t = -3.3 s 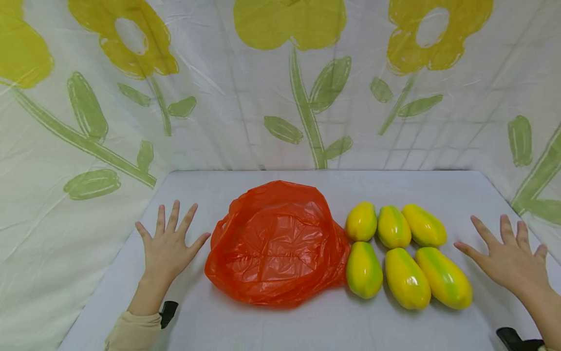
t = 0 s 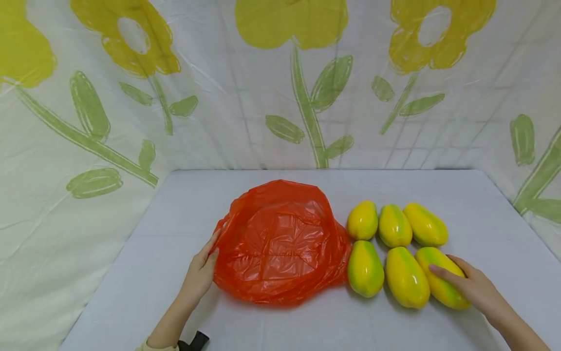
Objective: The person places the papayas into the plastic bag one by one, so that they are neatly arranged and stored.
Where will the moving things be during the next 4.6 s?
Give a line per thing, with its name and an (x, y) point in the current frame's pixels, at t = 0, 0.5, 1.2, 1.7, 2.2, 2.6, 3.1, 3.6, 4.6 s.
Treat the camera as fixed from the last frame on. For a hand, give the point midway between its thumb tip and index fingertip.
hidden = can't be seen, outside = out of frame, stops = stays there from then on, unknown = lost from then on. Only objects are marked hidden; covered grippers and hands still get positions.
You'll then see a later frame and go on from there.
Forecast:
yellow-green papaya: hidden hidden (388, 227) (308, 228) (269, 223) (253, 220) (252, 220) (254, 217) (262, 216)

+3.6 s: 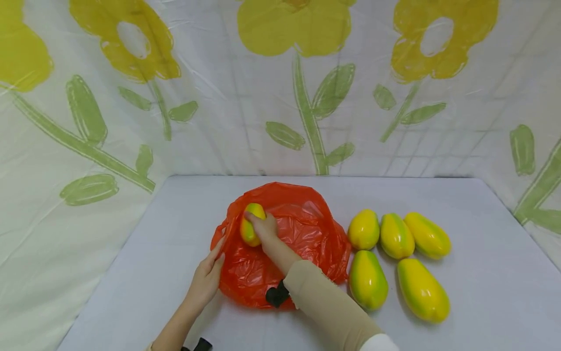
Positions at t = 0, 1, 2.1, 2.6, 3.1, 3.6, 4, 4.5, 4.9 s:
right hand: (249, 213) (264, 210) (322, 231) (362, 251) (419, 262) (426, 264) (420, 265) (413, 268) (412, 270)

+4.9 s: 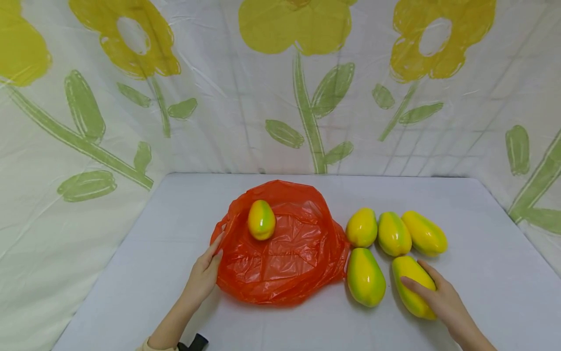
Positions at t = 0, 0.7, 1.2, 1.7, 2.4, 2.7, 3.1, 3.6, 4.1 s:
yellow-green papaya: (415, 288) (422, 286) (418, 262) (365, 245) (300, 213) (294, 210) (290, 213) (286, 213) (283, 211)
right hand: (410, 267) (416, 264) (412, 240) (360, 225) (290, 199) (285, 199) (284, 199) (279, 199) (275, 202)

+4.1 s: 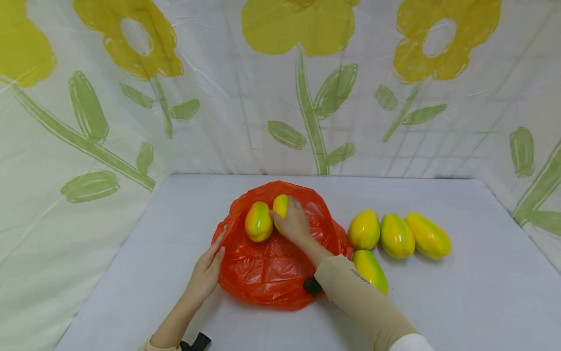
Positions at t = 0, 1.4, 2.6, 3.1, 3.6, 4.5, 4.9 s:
right hand: (277, 203) (296, 219) (363, 245) (362, 254) (357, 259) (355, 263) (354, 258)

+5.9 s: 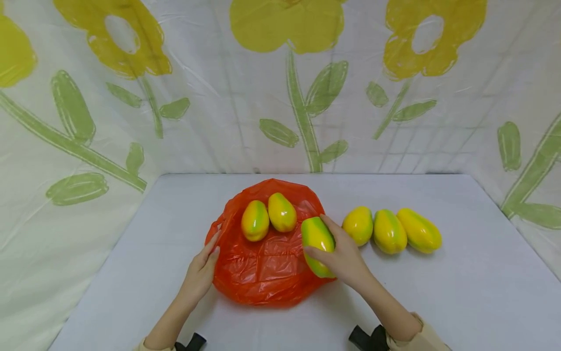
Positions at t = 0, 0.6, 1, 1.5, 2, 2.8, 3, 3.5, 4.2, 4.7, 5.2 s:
yellow-green papaya: (319, 247) (312, 237) (308, 226) (311, 222) (311, 221) (302, 221) (303, 223) (301, 216) (305, 215) stops
right hand: (310, 230) (303, 222) (299, 213) (300, 212) (298, 212) (291, 220) (294, 223) (290, 214) (294, 216) (305, 216) (326, 213)

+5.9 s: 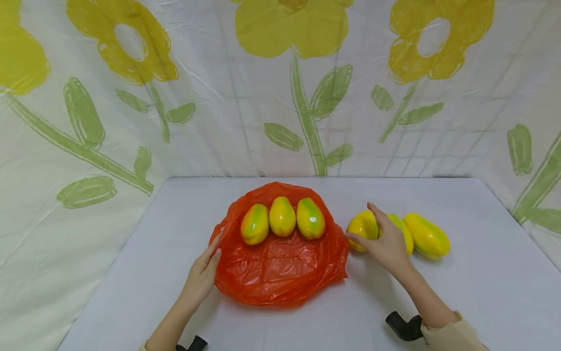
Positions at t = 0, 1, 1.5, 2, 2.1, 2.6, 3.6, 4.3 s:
yellow-green papaya: (427, 236) (427, 236) (427, 236) (427, 236) (427, 236) (427, 236) (426, 237) (438, 234)
right hand: (355, 219) (394, 215) (415, 213) (430, 214) (431, 215) (426, 221) (423, 225) (439, 220)

